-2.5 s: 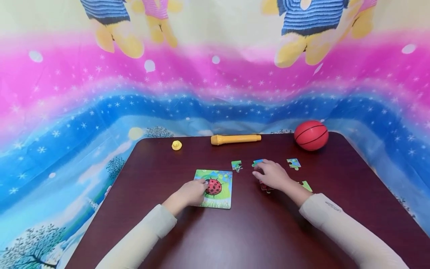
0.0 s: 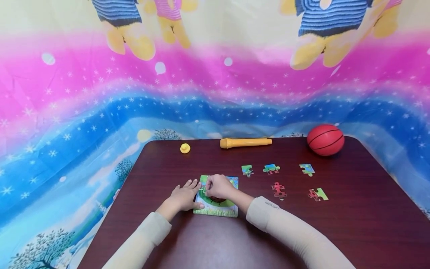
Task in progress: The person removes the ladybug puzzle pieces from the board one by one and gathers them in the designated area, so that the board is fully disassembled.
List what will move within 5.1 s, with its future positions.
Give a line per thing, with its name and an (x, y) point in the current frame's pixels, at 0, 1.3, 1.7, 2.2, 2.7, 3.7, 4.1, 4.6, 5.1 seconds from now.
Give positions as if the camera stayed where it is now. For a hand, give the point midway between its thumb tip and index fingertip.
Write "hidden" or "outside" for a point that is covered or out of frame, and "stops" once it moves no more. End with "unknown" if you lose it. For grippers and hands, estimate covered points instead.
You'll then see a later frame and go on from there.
green puzzle piece with red tab: (206, 191) (245, 174) (251, 184) (248, 188) stops
lime and white corner puzzle piece: (231, 211) (231, 211) (231, 211) (231, 211) (229, 211) (228, 212) (226, 204) (255, 202) (298, 206)
right hand: (208, 194) (248, 172) (253, 180) (248, 183) (228, 205) (229, 207) (229, 199) (257, 194) (299, 198)

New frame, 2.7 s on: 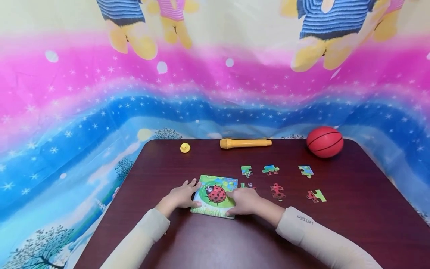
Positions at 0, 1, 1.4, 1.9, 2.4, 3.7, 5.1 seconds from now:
lime and white corner puzzle piece: (228, 211) (227, 212) (225, 204) (255, 202) (297, 207) (331, 222) (327, 223)
right hand: (228, 205) (228, 207) (228, 199) (256, 195) (298, 199) (330, 215) (207, 207)

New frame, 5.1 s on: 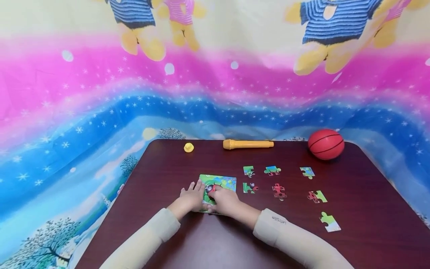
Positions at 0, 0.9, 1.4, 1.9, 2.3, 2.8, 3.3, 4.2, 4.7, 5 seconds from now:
green and white edge puzzle piece: (215, 210) (212, 206) (213, 203) (233, 196) (252, 199) (278, 208) (286, 212) stops
right hand: (210, 205) (217, 204) (218, 200) (241, 193) (261, 196) (286, 204) (295, 209) (227, 196) (207, 201) (211, 205)

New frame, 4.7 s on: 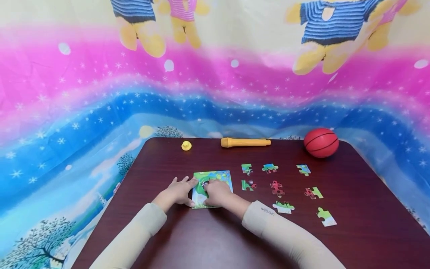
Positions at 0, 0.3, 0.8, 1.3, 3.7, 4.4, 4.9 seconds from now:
pale blue and green corner puzzle piece: (200, 201) (201, 201) (211, 194) (242, 199) (251, 207) stops
right hand: (206, 199) (210, 202) (218, 192) (247, 196) (318, 193) (306, 174) (312, 182)

